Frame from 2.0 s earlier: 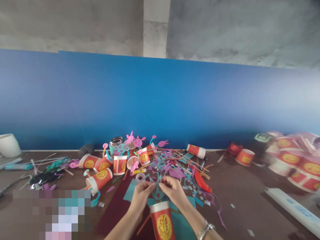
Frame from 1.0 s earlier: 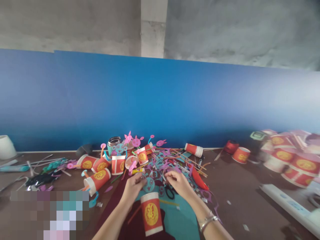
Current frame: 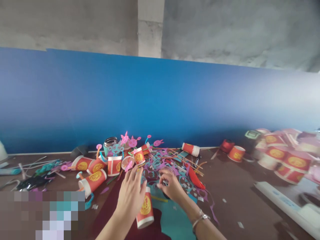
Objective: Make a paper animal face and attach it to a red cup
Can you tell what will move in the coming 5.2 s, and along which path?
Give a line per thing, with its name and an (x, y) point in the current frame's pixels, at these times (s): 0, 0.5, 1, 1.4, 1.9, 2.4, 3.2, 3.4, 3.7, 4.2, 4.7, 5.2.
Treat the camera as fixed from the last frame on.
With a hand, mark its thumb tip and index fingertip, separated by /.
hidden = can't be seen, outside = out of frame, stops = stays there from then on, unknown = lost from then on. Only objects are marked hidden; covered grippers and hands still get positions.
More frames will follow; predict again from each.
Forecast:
clear tape roll: (164, 179) (161, 179) (165, 175) (162, 169) (160, 170) (161, 174) (162, 177) (163, 177) hidden hidden hidden hidden
left hand: (144, 179)/(145, 168) (162, 184)/(164, 173) (156, 171)/(154, 168) (158, 175)/(161, 168) (157, 177)/(160, 173) (159, 175)/(161, 178) (156, 168)/(157, 173) (156, 168)/(158, 174) (153, 165)/(158, 172) (150, 164)/(160, 173) (154, 167)/(162, 175) (155, 168)/(159, 172)
right hand: (159, 184)/(160, 184) (159, 178)/(163, 183) (167, 181)/(165, 181) (163, 173)/(162, 176) (162, 175)/(159, 175) (161, 175)/(159, 179) (164, 171)/(162, 174) (163, 173)/(163, 177) (165, 177)/(163, 179) (158, 178)/(158, 182) (158, 179)/(157, 182) (158, 176)/(159, 179)

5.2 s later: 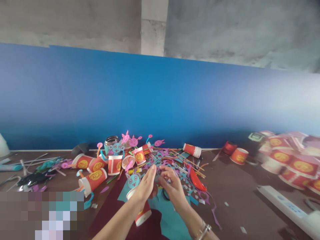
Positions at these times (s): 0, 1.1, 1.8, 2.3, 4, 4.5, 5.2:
red paper cup with teal animal face: (142, 211) (142, 211) (142, 211) (142, 211) (141, 192) (146, 188) (145, 195)
left hand: (156, 169)/(159, 173) (158, 176)/(160, 180) (158, 176)/(161, 181) (157, 178)/(160, 181) (142, 204)/(139, 201) (151, 189)/(142, 172) (147, 199)/(148, 180)
right hand: (159, 177)/(160, 180) (163, 175)/(161, 176) (166, 172)/(162, 175) (164, 176)/(161, 178) (149, 204)/(151, 203) (158, 208)/(159, 203) (144, 179)/(137, 172)

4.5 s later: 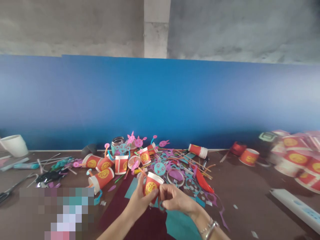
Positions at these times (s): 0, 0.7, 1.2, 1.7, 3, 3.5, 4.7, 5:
red paper cup with teal animal face: (152, 187) (151, 194) (152, 191) (152, 188) (150, 193) (151, 186) (148, 196) (148, 198)
left hand: (156, 188)/(147, 172) (153, 198)/(153, 180) (151, 197)/(147, 172) (153, 195)/(147, 174) (146, 168)/(147, 169) stops
right hand: (163, 207)/(165, 202) (149, 178)/(142, 172) (154, 168)/(153, 170) (150, 168)/(151, 174) (149, 176)/(151, 180) (153, 174)/(152, 173) (148, 179)/(146, 183) (147, 179)/(143, 180)

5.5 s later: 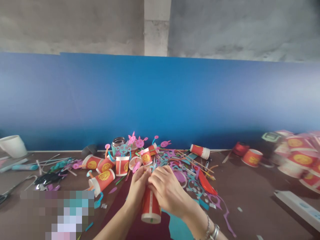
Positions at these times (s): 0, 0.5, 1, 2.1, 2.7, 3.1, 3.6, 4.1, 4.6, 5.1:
red paper cup with teal animal face: (150, 205) (149, 198) (156, 182) (160, 181) (160, 184) (160, 183) (162, 186) (162, 188) (162, 184) (160, 183)
left hand: (151, 168)/(150, 175) (148, 165)/(147, 171) (144, 165)/(146, 162) (155, 171)/(155, 172) (152, 175)/(156, 175) (152, 173)/(153, 176) (152, 173)/(154, 179) (153, 174)/(150, 183) (154, 170)/(154, 180) (151, 171)/(149, 179)
right hand: (151, 182)/(152, 187) (152, 183)/(147, 179) (159, 176)/(159, 179) (161, 172)/(162, 176) (160, 173)/(161, 178) stops

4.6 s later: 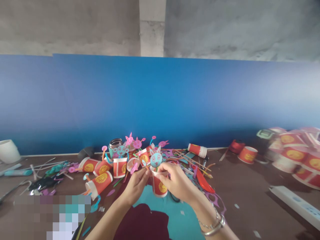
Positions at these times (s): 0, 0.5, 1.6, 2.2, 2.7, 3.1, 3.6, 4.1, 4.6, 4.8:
red paper cup with teal animal face: (159, 185) (157, 183) (159, 184) (158, 182) (157, 181) (151, 188) (147, 193) (152, 195) (150, 190) (151, 191)
left hand: (151, 171)/(151, 181) (149, 172)/(147, 180) (151, 170)/(150, 176) (149, 167)/(148, 172) (162, 186)/(153, 163) (155, 191)/(147, 171) (153, 195)/(142, 176) (135, 181)/(134, 177) (140, 184)/(139, 186) (140, 185)/(139, 189)
right hand: (158, 173)/(159, 179) (157, 174)/(157, 179) (158, 173)/(159, 178) (158, 172)/(159, 177) (157, 173)/(158, 177) (167, 165)/(164, 167) (149, 190)/(150, 173) (149, 190)/(152, 175) (148, 185)/(141, 183) (149, 186)/(142, 184)

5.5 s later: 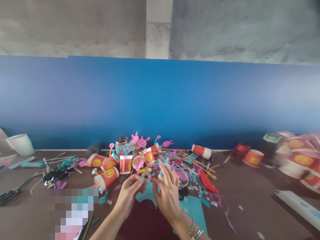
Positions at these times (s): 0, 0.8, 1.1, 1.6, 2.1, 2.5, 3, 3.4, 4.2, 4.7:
red paper cup with teal animal face: (160, 187) (161, 186) (162, 186) (163, 186) (165, 192) (165, 194) (164, 194) (164, 193) (149, 185) (147, 185)
left hand: (144, 180)/(142, 184) (154, 175)/(151, 181) (155, 173)/(153, 177) (155, 174)/(155, 178) (153, 174)/(153, 176) (157, 176)/(158, 177) (157, 174)/(158, 177) (156, 174)/(152, 162) (149, 184)/(143, 174) (148, 184)/(140, 176)
right hand: (157, 182)/(150, 178) (158, 182)/(155, 182) (159, 181)/(156, 182) (159, 182)/(155, 179) (164, 175)/(165, 178) (163, 176)/(164, 180) (162, 177)/(163, 181) (164, 174)/(169, 183) (173, 172)/(169, 171) (167, 185)/(167, 183)

